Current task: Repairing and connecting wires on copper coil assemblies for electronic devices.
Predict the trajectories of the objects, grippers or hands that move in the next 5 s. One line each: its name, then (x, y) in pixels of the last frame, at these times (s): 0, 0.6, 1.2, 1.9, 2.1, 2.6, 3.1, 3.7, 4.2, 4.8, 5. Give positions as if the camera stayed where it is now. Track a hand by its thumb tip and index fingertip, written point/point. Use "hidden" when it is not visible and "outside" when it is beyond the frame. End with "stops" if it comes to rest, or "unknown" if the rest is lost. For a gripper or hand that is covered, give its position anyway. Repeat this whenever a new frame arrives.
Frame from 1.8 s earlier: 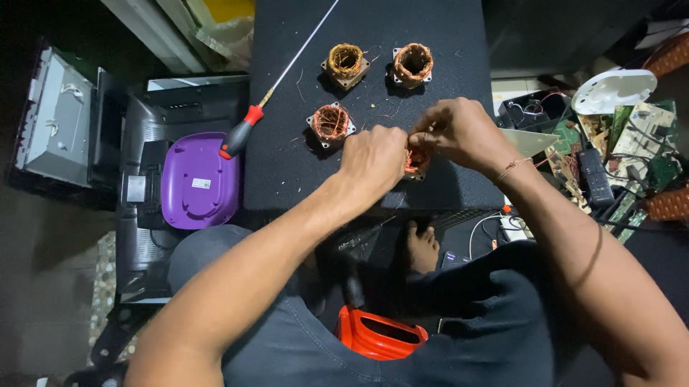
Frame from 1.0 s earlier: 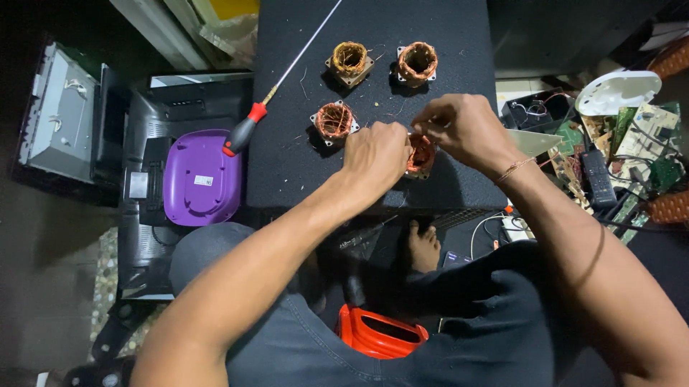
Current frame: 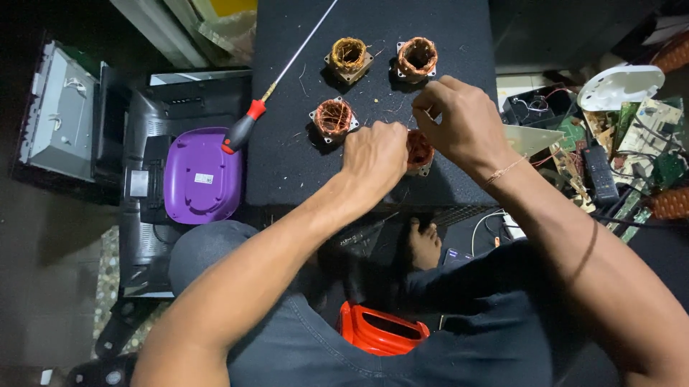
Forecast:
left hand: (398, 146)/(394, 151) (410, 124)/(400, 123) (407, 142)/(398, 141) (405, 149)/(397, 152) (402, 146)/(399, 153) (409, 143)/(415, 139) (409, 141)/(414, 142) (405, 137)/(404, 142) (414, 153)/(419, 161) (400, 93)/(394, 99) (395, 94)/(387, 102)
right hand: (419, 113)/(420, 110) (419, 107)/(420, 103) (427, 118)/(428, 114) (418, 131)/(418, 128) (417, 136)/(420, 132) (420, 137)/(420, 134) (416, 138)/(418, 135) (424, 131)/(424, 122) (419, 140)/(416, 130) (407, 137)/(411, 134) (423, 125)/(429, 122)

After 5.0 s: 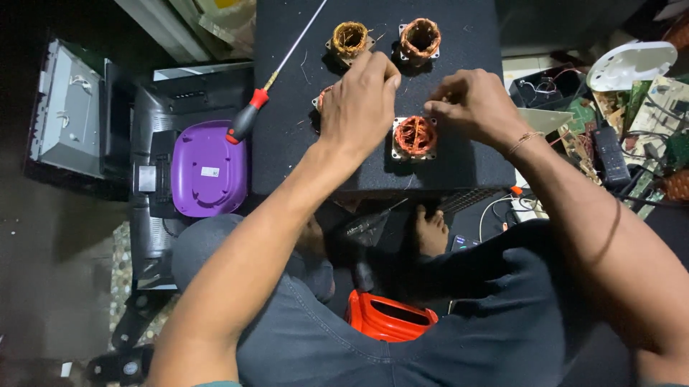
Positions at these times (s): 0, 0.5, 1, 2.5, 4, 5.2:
left hand: (395, 77)/(388, 85) (416, 124)/(409, 114) (427, 120)/(420, 118) (431, 127)/(416, 129) (420, 107)/(415, 110) (408, 104)/(406, 109)
right hand: (425, 109)/(432, 106) (430, 103)/(435, 106) (461, 64)/(463, 71) (485, 128)/(486, 126) (479, 97)/(465, 98) (420, 115)/(427, 111)

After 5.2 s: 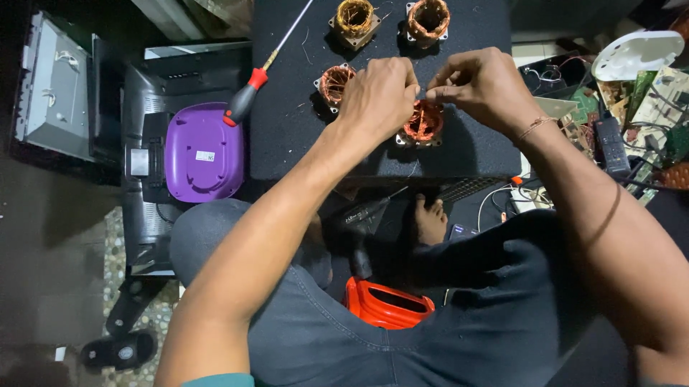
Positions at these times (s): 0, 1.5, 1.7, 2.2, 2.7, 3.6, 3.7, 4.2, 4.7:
left hand: (415, 87)/(412, 92) (419, 91)/(414, 97) (429, 97)/(421, 99) (433, 90)/(425, 89) (431, 88)/(417, 87) (421, 109)/(404, 102) (422, 109)/(407, 102) (435, 115)/(416, 87) (430, 155)/(437, 102)
right hand: (427, 99)/(434, 95) (429, 114)/(433, 108) (429, 114)/(434, 111) (428, 109)/(436, 106) (428, 97)/(440, 104) (452, 142)/(457, 149) (448, 146)/(459, 155) (465, 112)/(471, 119) (474, 94)/(477, 104)

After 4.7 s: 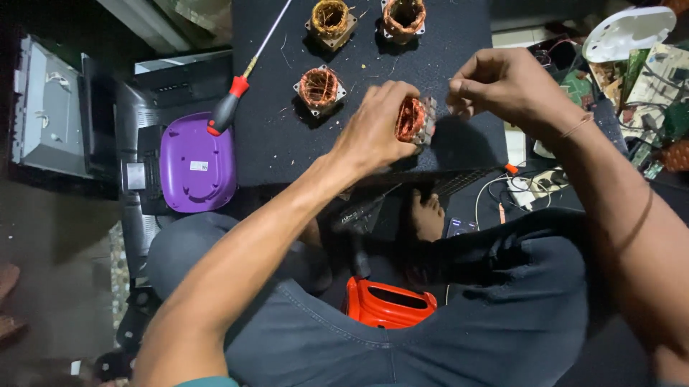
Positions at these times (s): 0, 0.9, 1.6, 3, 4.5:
right hand: (448, 87)/(453, 96) (431, 86)/(440, 85) (441, 91)/(453, 93) (442, 94)/(450, 97) (442, 107)/(450, 108)

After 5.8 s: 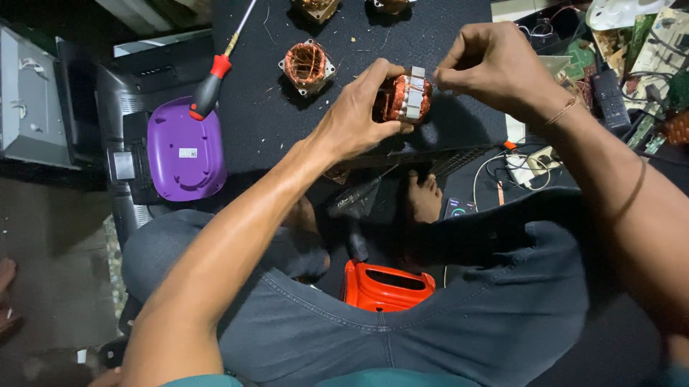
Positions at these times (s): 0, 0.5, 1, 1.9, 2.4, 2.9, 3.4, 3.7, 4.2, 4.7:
left hand: (411, 130)/(401, 80) (411, 129)/(401, 79) (411, 129)/(399, 80) (412, 130)/(401, 80) (413, 129)/(397, 80) (411, 129)/(398, 79) (413, 129)/(402, 78) (413, 126)/(404, 80) (406, 128)/(403, 83) (401, 98)/(414, 69)
right hand: (432, 80)/(446, 77) (437, 83)/(448, 77) (427, 68)/(443, 67) (434, 90)/(444, 86) (435, 95)/(440, 89) (436, 99)/(436, 83) (440, 84)/(447, 79) (445, 75)/(456, 69) (453, 102)/(444, 95) (439, 98)/(422, 99)

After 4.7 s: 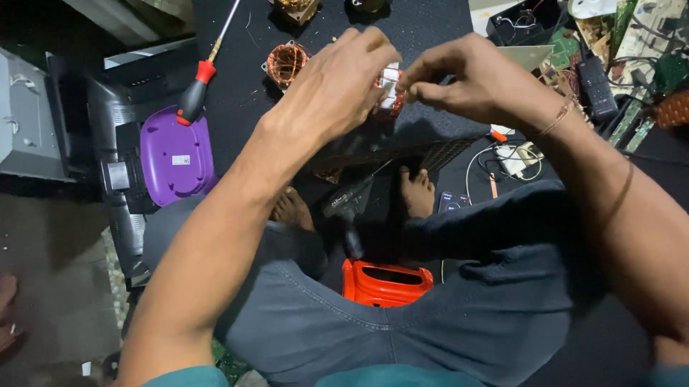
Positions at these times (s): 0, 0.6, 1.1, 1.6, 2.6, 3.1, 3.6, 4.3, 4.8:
left hand: (379, 93)/(390, 65) (396, 67)/(383, 71) (370, 65)/(377, 68) (371, 56)/(375, 66) (366, 63)/(372, 68) (366, 65)/(374, 66) (360, 67)/(373, 66) stops
right hand: (415, 92)/(399, 93) (435, 78)/(425, 80) (414, 74)/(411, 69) (410, 74)/(411, 72) (398, 51)/(402, 54) (400, 55)/(404, 57) (406, 66)/(408, 69) (402, 65)/(412, 66) (406, 68)/(416, 73)

